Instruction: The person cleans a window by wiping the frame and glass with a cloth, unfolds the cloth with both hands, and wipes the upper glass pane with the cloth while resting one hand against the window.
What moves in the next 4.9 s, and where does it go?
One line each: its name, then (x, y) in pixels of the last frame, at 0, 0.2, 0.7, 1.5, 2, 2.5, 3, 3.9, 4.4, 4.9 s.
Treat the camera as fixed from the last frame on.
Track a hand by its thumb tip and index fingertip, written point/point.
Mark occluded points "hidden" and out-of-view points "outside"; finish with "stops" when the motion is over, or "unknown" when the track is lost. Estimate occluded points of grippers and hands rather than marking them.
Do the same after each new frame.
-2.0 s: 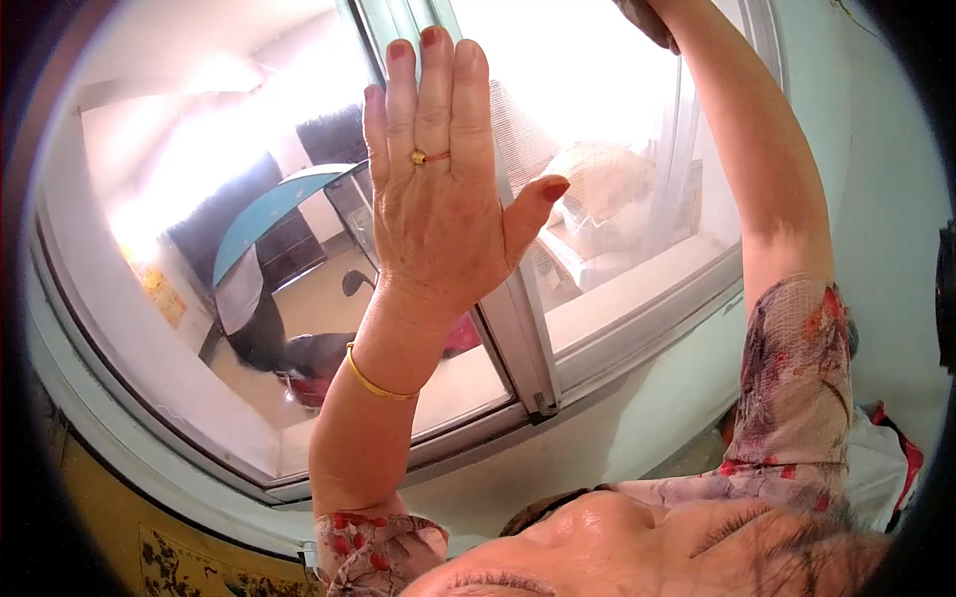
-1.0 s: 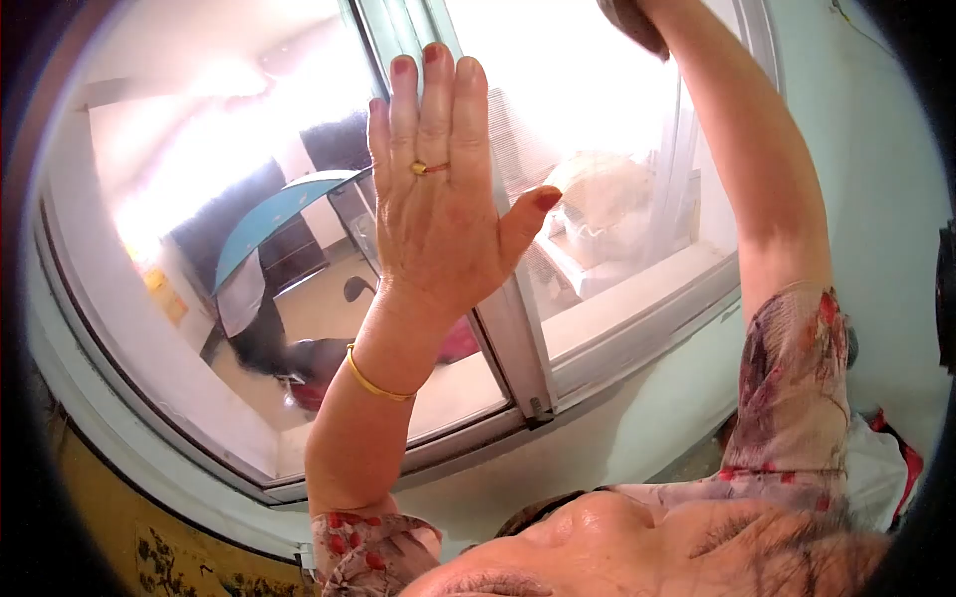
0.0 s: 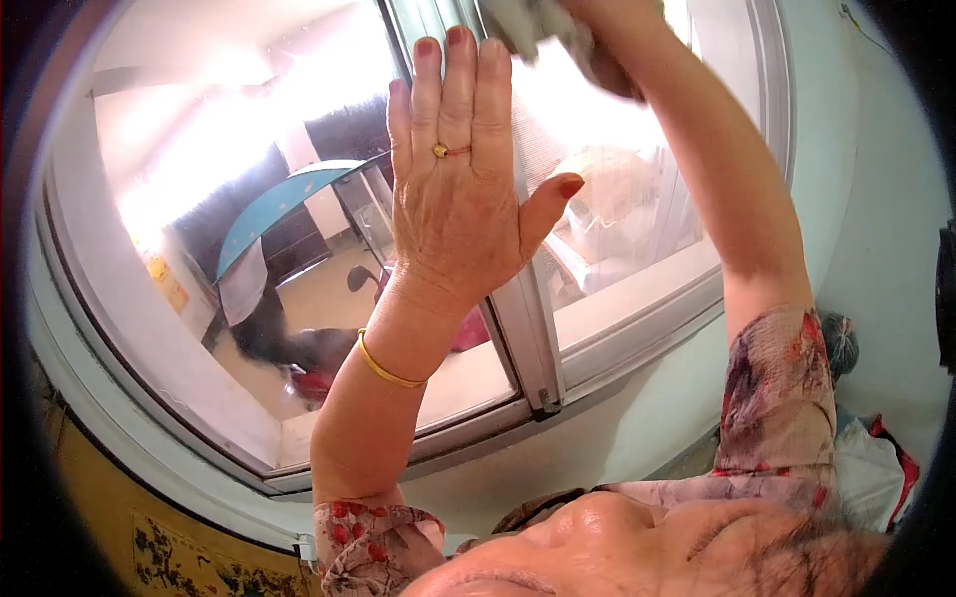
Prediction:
gray-green cleaning cloth: (550, 27) (530, 36) (599, 330) (600, 326) (573, 110) (607, 329) (586, 108) (634, 278) (647, 301) (657, 321)
left hand: (587, 193)/(494, 48) (588, 200)/(476, 48) (581, 208)/(467, 43) (584, 192)/(467, 50) (583, 194)/(470, 53) (579, 190)/(470, 54) (586, 190)/(480, 53) (576, 177)/(477, 55) unknown
right hand: (551, 26)/(556, 3) (552, 35)/(559, 12) (569, 338)/(569, 307) (560, 322)/(565, 294) (555, 89)/(561, 69) (578, 333)/(573, 299) (574, 123)/(566, 88) (600, 289)/(595, 230) unknown

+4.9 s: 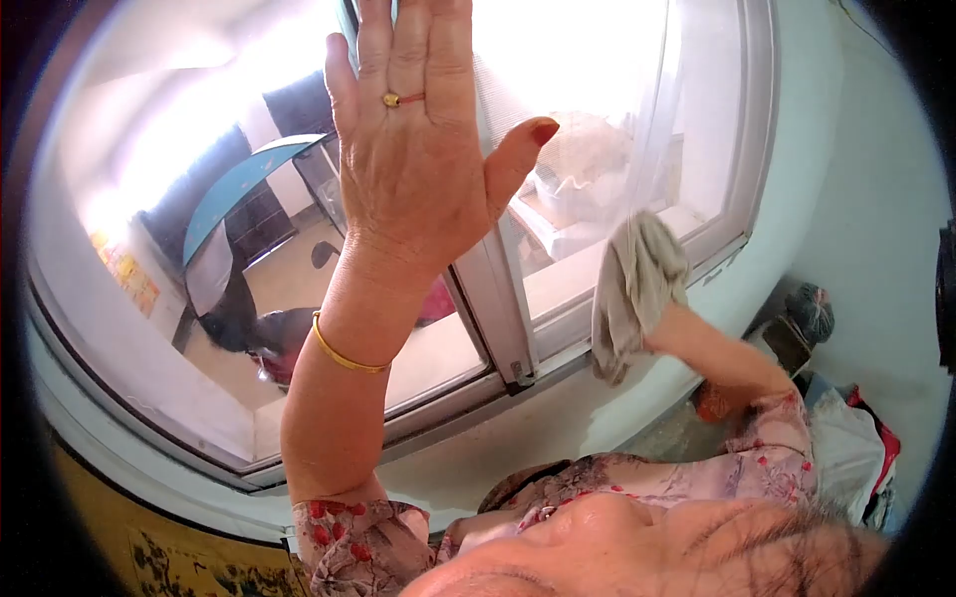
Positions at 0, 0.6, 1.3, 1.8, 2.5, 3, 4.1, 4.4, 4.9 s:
gray-green cleaning cloth: (635, 287) (624, 35) (625, 42) (624, 214) outside (591, 266) (592, 318) (545, 108) (571, 170)
left hand: (545, 126)/outside (557, 133)/outside (566, 141)/outside (562, 139)/outside (559, 135)/outside (555, 131)/outside (562, 147)/outside (558, 132)/outside (558, 147)/outside
right hand: (605, 300)/(598, 245) (599, 3)/outside (593, 48)/outside (592, 259)/(586, 182) outside (559, 281)/(536, 240) (562, 349)/(551, 328) (531, 178)/(500, 111) (521, 199)/(519, 110)

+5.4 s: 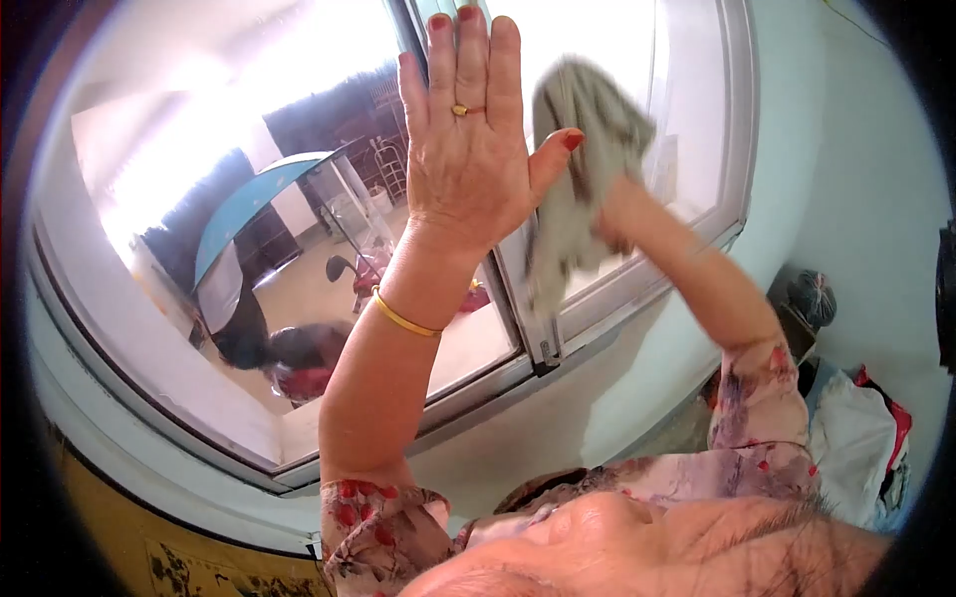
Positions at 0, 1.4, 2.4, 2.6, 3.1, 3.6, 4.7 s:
gray-green cleaning cloth: (587, 164) (575, 34) (566, 24) (571, 58) (638, 260) (599, 33) (562, 16)
right hand: (544, 175)/(541, 117) outside outside (570, 39)/outside (624, 283)/(613, 234) outside outside

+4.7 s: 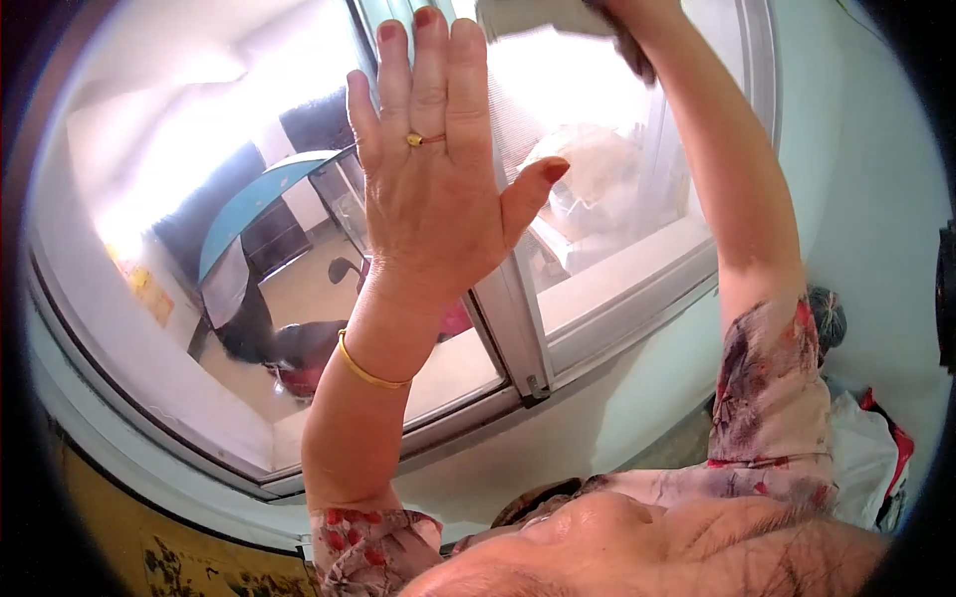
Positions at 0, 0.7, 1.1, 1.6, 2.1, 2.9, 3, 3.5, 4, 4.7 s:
gray-green cleaning cloth: (560, 15) (574, 125) (554, 79) (594, 315) (535, 37) (552, 96) (528, 49) (600, 305) (555, 61) (619, 321)
left hand: (575, 175)/(455, 27) (559, 164)/(467, 33) (568, 177)/(448, 37) (569, 184)/(453, 37) (568, 189)/(446, 31) (572, 190)/(452, 31) (570, 185)/(451, 30) (566, 182)/(458, 38) (547, 169)/(459, 35) (567, 169)/(451, 31)
right hand: outside (551, 191)/(547, 157) (540, 130)/(527, 85) (568, 339)/(549, 307) outside (527, 153)/(525, 107) (495, 30)/outside (575, 325)/(556, 285) (507, 22)/outside (593, 345)/(579, 303)

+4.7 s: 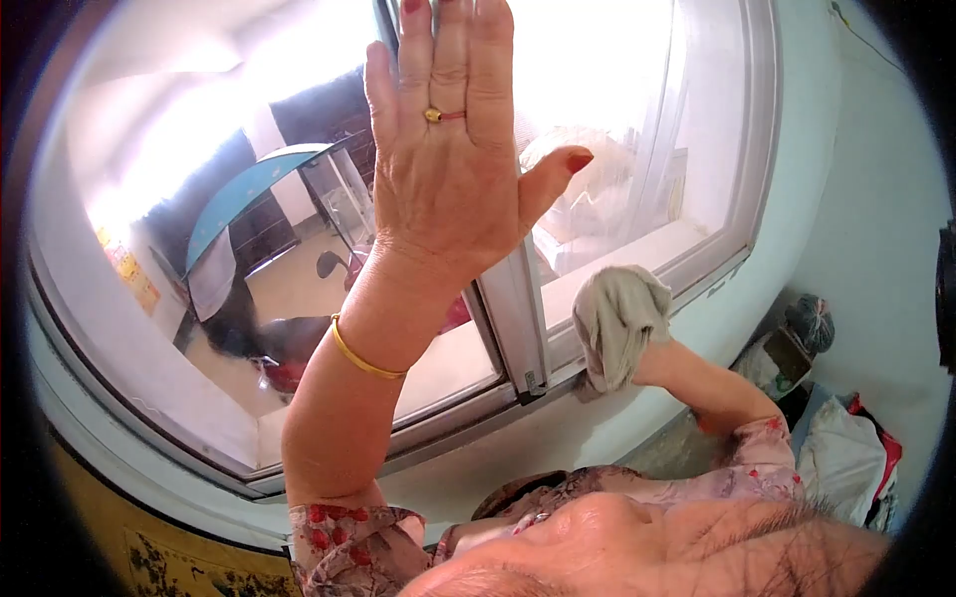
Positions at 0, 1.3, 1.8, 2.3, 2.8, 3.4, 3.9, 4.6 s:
gray-green cleaning cloth: (618, 318) (670, 146) (686, 94) (681, 194) outside (571, 151) (548, 4) (557, 87)
left hand: (584, 156)/(480, 10) (592, 174)/(479, 13) (592, 180)/(485, 18) (591, 170)/(486, 12) (587, 153)/(489, 6) (584, 153)/(490, 7) (572, 152)/(484, 3) (584, 153)/(483, 4)
right hand: (592, 342)/(579, 299) (640, 130)/(653, 81) (666, 95)/(686, 45) (643, 194)/(664, 128) outside (570, 224)/(537, 177) (516, 12)/outside (530, 114)/(519, 69)

